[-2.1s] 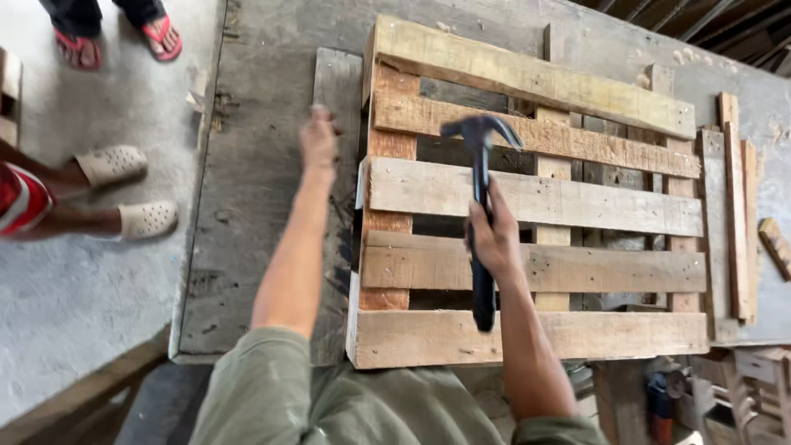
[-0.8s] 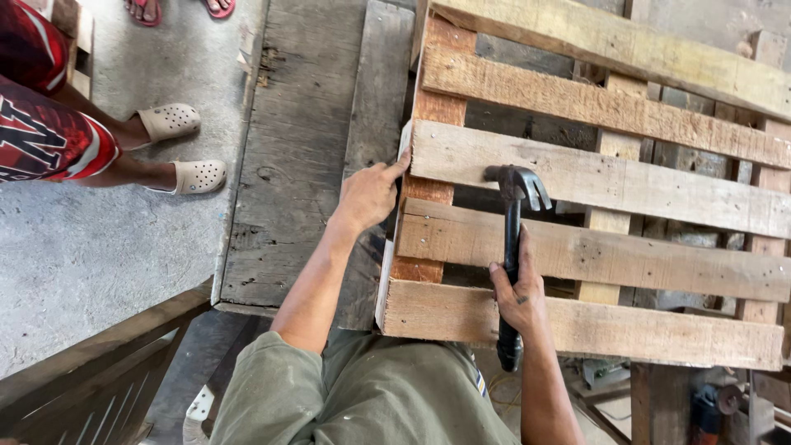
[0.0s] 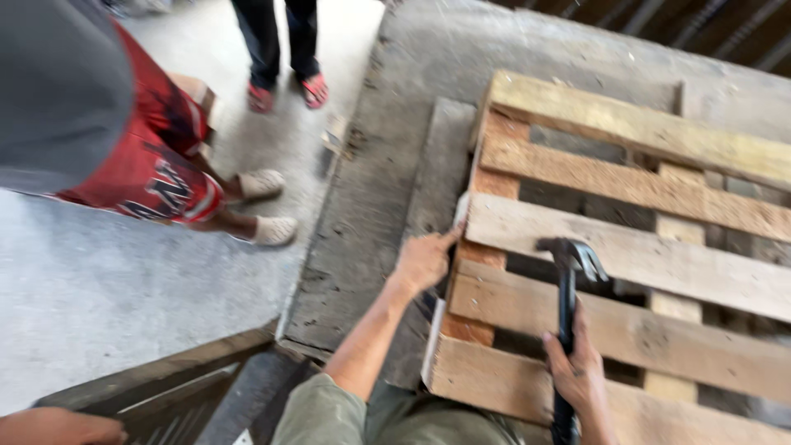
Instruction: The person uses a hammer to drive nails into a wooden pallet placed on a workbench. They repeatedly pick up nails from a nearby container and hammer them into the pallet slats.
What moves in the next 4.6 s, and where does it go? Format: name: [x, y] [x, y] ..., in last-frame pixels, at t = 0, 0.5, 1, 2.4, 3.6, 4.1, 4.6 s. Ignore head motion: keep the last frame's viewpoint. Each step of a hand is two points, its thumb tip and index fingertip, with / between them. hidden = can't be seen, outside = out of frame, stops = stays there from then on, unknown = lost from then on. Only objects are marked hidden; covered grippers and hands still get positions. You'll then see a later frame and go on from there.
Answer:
black claw hammer: [566, 315] [566, 309] [562, 315] [560, 312] [559, 306] [581, 249] [579, 180]
left hand: [442, 253]/[462, 223] [439, 253]/[465, 222] [441, 252]/[462, 221] [443, 250]/[462, 221] [515, 142]/[516, 138] [515, 143]/[514, 139] [510, 149]/[509, 138]
right hand: [546, 336]/[580, 300] [544, 329]/[579, 298] [543, 335]/[577, 300] [543, 327]/[574, 291] [540, 317]/[556, 309] [567, 271]/[566, 255] [568, 208]/[564, 202]

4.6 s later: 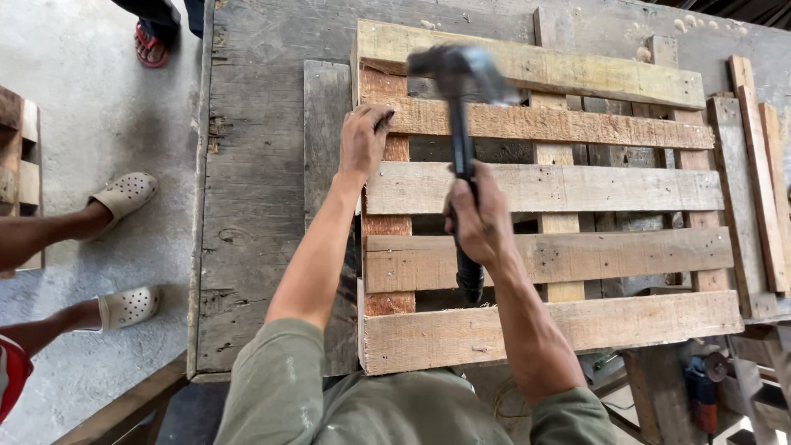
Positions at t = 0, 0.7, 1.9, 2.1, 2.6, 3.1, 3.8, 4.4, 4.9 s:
black claw hammer: [461, 155] [476, 164] [456, 149] [437, 165] [446, 184] [439, 211] [426, 180] [433, 213] [507, 242]
handful of nails: [384, 120] hidden hidden hidden hidden hidden hidden hidden outside
left hand: [389, 124]/[385, 112] [366, 160]/[347, 146] [367, 156]/[352, 142] [369, 156]/[356, 143] [260, 393]/[247, 382] outside outside/[275, 444] outside outside/[327, 436]
right hand: [457, 187]/[452, 179] [445, 180]/[443, 182] [457, 174]/[450, 180] [437, 172]/[444, 174] [440, 193]/[449, 203] [436, 229]/[448, 228] [428, 185]/[436, 193] [432, 222]/[442, 232] [511, 262]/[503, 266]

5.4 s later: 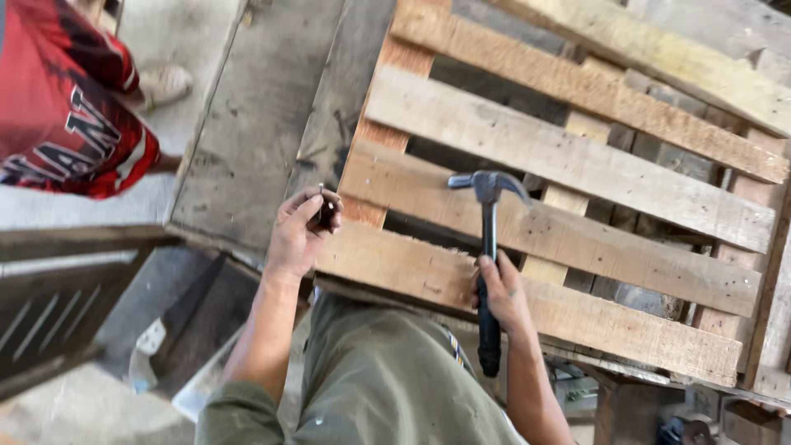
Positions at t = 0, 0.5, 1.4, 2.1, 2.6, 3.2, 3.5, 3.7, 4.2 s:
black claw hammer: [489, 250] [481, 244] outside outside outside outside outside outside outside
handful of nails: [326, 210] [348, 11] outside hidden hidden hidden hidden hidden hidden
left hand: [316, 200]/[328, 199] [366, 9]/[372, 15] outside [400, 42]/[372, 8] [382, 39]/[377, 16] [378, 38]/[375, 13] [378, 39]/[376, 16] [379, 33]/[374, 5] [380, 32]/[378, 9]
right hand: [484, 260]/[480, 268] [476, 253]/[469, 259] outside outside outside outside outside outside outside

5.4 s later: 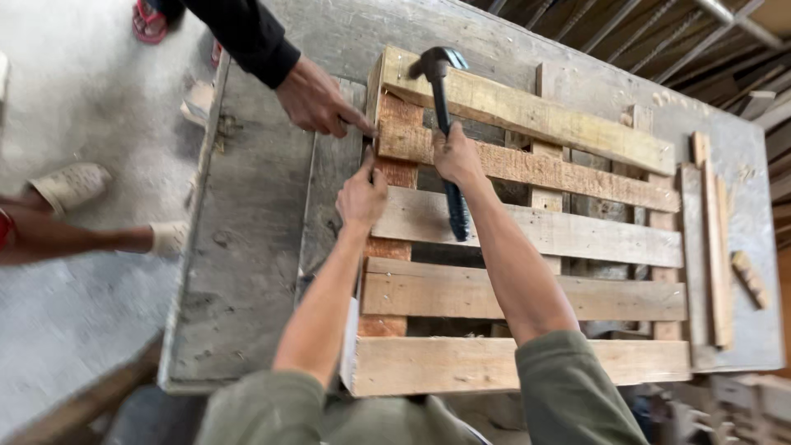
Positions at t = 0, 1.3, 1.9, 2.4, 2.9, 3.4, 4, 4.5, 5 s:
black claw hammer: [444, 127] [505, 313] [507, 324] [504, 328] [502, 319] [510, 324] [523, 341] [504, 348] [504, 345]
handful of nails: hidden [340, 225] [314, 313] [381, 296] [474, 336] [317, 341] [376, 250] [367, 253] [385, 240]
left hand: [378, 183]/[369, 159] [345, 216]/[348, 215] [309, 304]/[310, 297] [390, 285]/[395, 277] [503, 349]/[504, 348] [336, 329]/[338, 323] [387, 241]/[389, 233] [379, 244]/[375, 235] [394, 232]/[393, 227]
right hand: [449, 122]/[451, 132] [491, 319]/[494, 328] [494, 330]/[499, 340] [493, 338]/[501, 340] [495, 334]/[498, 333] [495, 334]/[498, 339] [527, 364]/[508, 355] [503, 368]/[491, 356] [500, 369]/[490, 356]

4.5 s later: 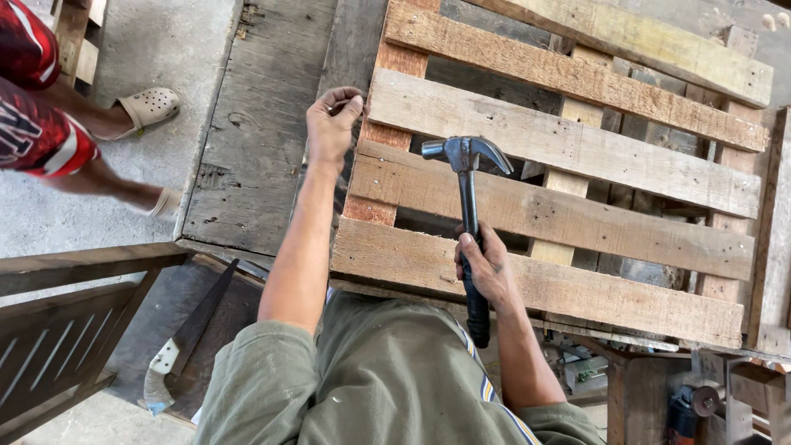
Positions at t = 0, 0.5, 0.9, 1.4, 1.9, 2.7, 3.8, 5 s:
black claw hammer: [470, 220] [469, 215] [471, 169] [461, 145] [460, 129] [485, 145] [430, 146] [476, 300]
handful of nails: [346, 105] [371, 103] [375, 110] [372, 115] hidden hidden hidden [353, 239]
left hand: [358, 95]/[357, 88] [380, 96]/[381, 92] [384, 104]/[384, 98] [375, 113]/[372, 102] [352, 137]/[344, 132] [354, 141]/[351, 133] [350, 137]/[350, 132] [359, 234]/[354, 231]
right hand: [462, 234]/[458, 231] [458, 233]/[456, 228] [464, 200]/[460, 193] [459, 176]/[457, 177] [464, 162]/[457, 162] [450, 158]/[453, 162] [427, 163]/[440, 170] [472, 318]/[469, 320]

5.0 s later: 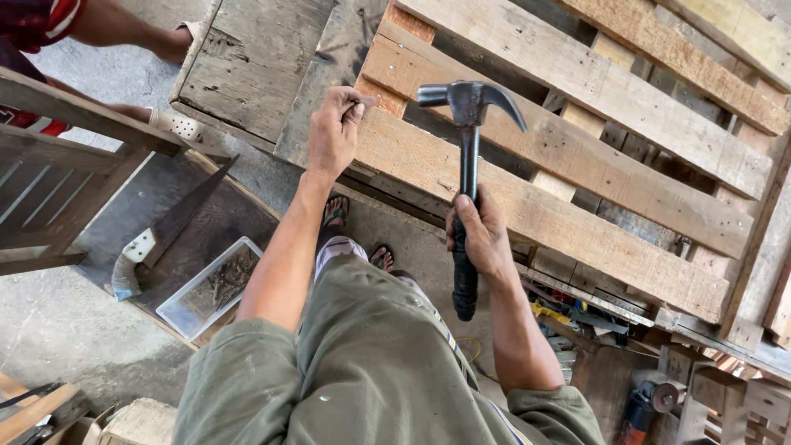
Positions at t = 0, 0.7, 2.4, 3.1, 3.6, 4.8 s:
black claw hammer: [468, 179] [429, 152] [623, 268] [411, 146] [499, 185] [500, 170]
left hand: [361, 103]/[357, 97] [367, 120]/[336, 76] [337, 117]/[344, 94] [334, 111]/[341, 84] [299, 152]/[293, 135] [337, 188]/[342, 154]
right hand: [460, 196]/[456, 204] [420, 185]/[425, 191] [515, 201]/[511, 177] [399, 170]/[414, 174] [487, 198]/[489, 204] [491, 184]/[493, 193]

